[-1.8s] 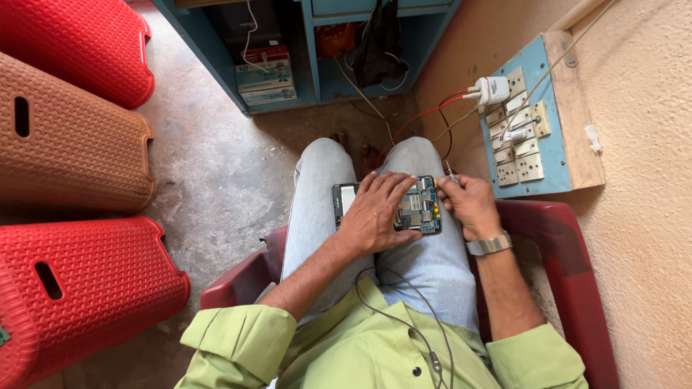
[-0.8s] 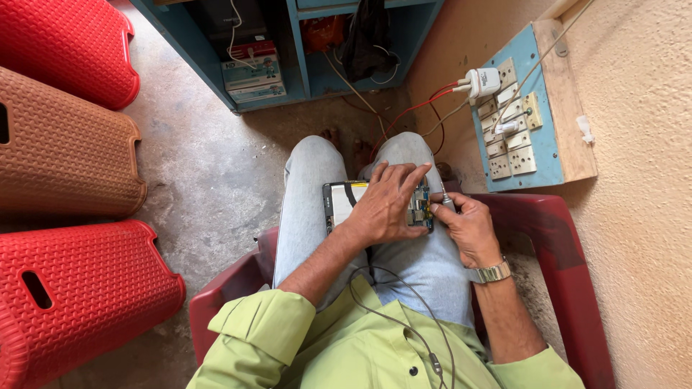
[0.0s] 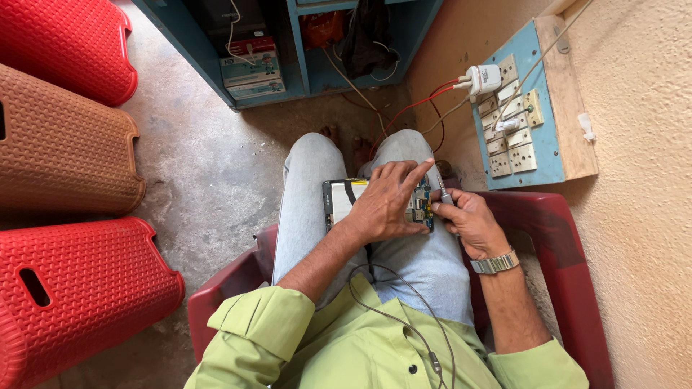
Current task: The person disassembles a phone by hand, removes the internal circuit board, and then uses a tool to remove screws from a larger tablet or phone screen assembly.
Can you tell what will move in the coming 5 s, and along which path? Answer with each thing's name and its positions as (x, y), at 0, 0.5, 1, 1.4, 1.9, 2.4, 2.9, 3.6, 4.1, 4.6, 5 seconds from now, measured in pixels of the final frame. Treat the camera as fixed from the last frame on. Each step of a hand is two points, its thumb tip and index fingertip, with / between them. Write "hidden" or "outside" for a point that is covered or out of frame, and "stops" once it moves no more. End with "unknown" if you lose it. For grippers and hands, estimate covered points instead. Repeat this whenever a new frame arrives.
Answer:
blue circuit board: (416, 206) (418, 205) (417, 203) (418, 205) (420, 205) (405, 199) (396, 203) (373, 204) (371, 205) (407, 201) (408, 203)
small silver screwdriver: (447, 199) (450, 208) (446, 206) (447, 198) (444, 208) (431, 195) (421, 207) (463, 203) (459, 210) (441, 207) (446, 205)
left hand: (424, 233)/(429, 157) (421, 234)/(427, 158) (420, 233)/(425, 162) (417, 234)/(426, 162) (420, 238)/(433, 165) (367, 228)/(370, 189) (396, 247)/(383, 212) (366, 220)/(366, 213) (357, 222)/(355, 216) (399, 254)/(400, 226) (340, 232)/(337, 185)
right hand: (435, 205)/(431, 200) (434, 213)/(432, 204) (431, 208)/(434, 202) (431, 204)/(431, 196) (430, 215)/(431, 200) (417, 201)/(417, 193) (404, 215)/(406, 202) (448, 201)/(443, 201) (443, 209)/(440, 202) (420, 209)/(422, 199) (427, 208)/(429, 201)

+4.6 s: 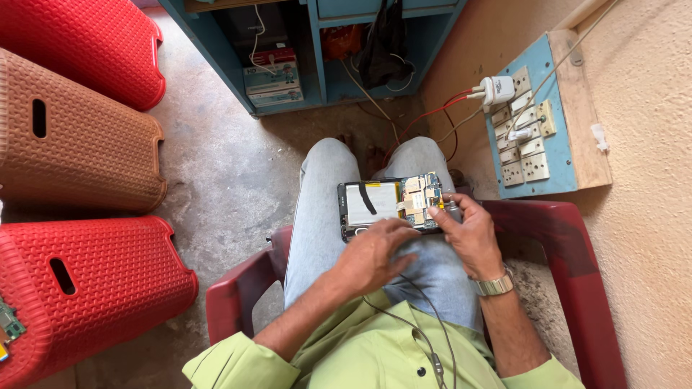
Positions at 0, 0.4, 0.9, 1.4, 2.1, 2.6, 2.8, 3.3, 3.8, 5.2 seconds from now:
opened black tablet with white battery: (390, 209) (393, 207) (394, 206) (391, 207) (392, 207) (393, 208) (396, 208) (405, 207) (390, 206) (391, 205)
small silver screwdriver: (453, 210) (458, 209) (466, 207) (426, 233) (423, 225) (395, 232) (378, 231) (456, 178) (388, 212) (350, 222)
left hand: (410, 255)/(412, 227) (352, 231)/(351, 184) (358, 247)/(360, 229) (354, 251)/(355, 231) (340, 242)/(339, 223) (329, 228)/(351, 202) (342, 219)/(363, 208) (368, 253)/(387, 177) (345, 259)/(351, 179) (351, 251)/(357, 184)
right hand: (432, 211)/(435, 201) (438, 211)/(441, 204) (446, 207)/(448, 200) (414, 236)/(422, 225) (410, 231)/(415, 221) (388, 243)/(389, 227) (370, 242)/(375, 228) (450, 183)/(455, 172) (386, 220)/(390, 201) (355, 230)/(351, 216)

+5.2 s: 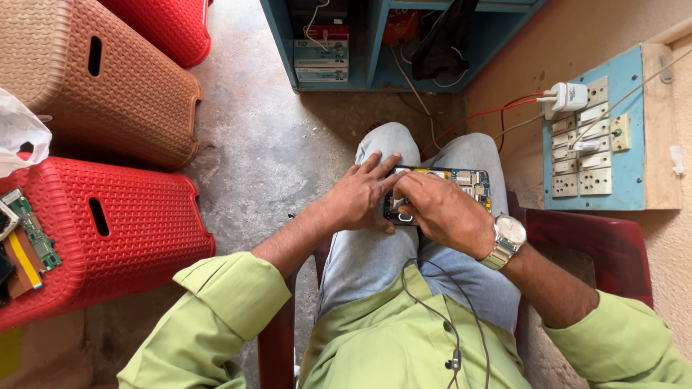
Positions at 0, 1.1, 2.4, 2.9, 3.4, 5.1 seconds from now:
opened black tablet with white battery: (437, 196) (435, 195) (437, 194) (437, 195) (436, 195) (431, 209)
small silver screwdriver: (401, 203) (397, 202) hidden hidden (399, 208) (473, 244)
left hand: (387, 236)/(405, 169) (386, 234)/(405, 167) (364, 206)/(383, 183) (378, 211)/(379, 207) (378, 212)/(385, 209) outside
right hand: (404, 212)/(405, 197) (399, 208)/(400, 195) (398, 217)/(401, 202) (407, 213)/(391, 208) (405, 213)/(410, 204) (483, 247)/(476, 240)

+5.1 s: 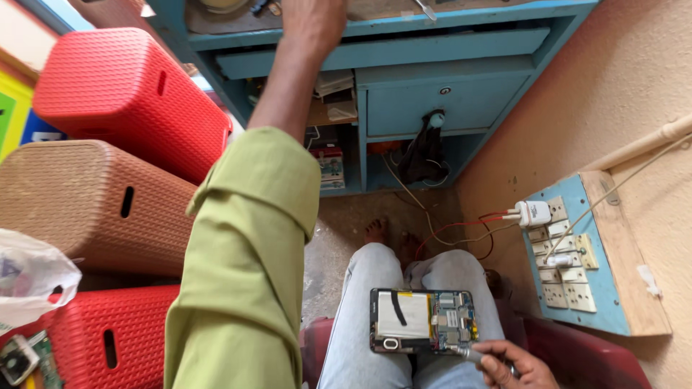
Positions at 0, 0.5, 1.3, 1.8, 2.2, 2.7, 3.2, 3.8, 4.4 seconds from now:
small silver screwdriver: (476, 356) (468, 356) (392, 350) (391, 347) (389, 347) (386, 347) stops
right hand: (487, 359)/(479, 349) (468, 371)/(468, 353) (385, 361)/(387, 345) (383, 358)/(386, 341) (382, 359)/(379, 344) (379, 362)/(374, 344) (381, 358)/(374, 336) (385, 358)/(381, 341) (388, 360)/(382, 345)

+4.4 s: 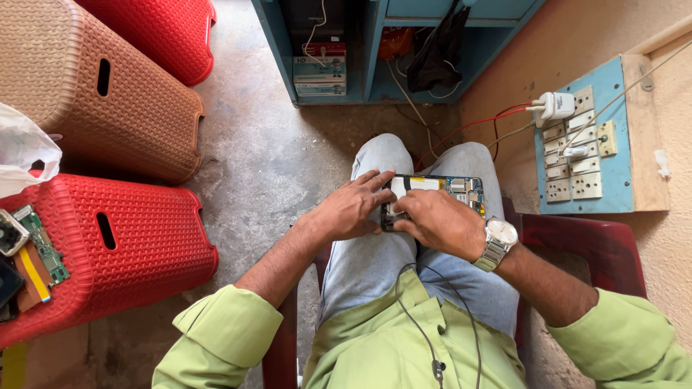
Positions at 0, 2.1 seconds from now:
small silver screwdriver: (398, 215) (467, 238)
right hand: (401, 230)/(396, 217) (476, 252)/(468, 234)

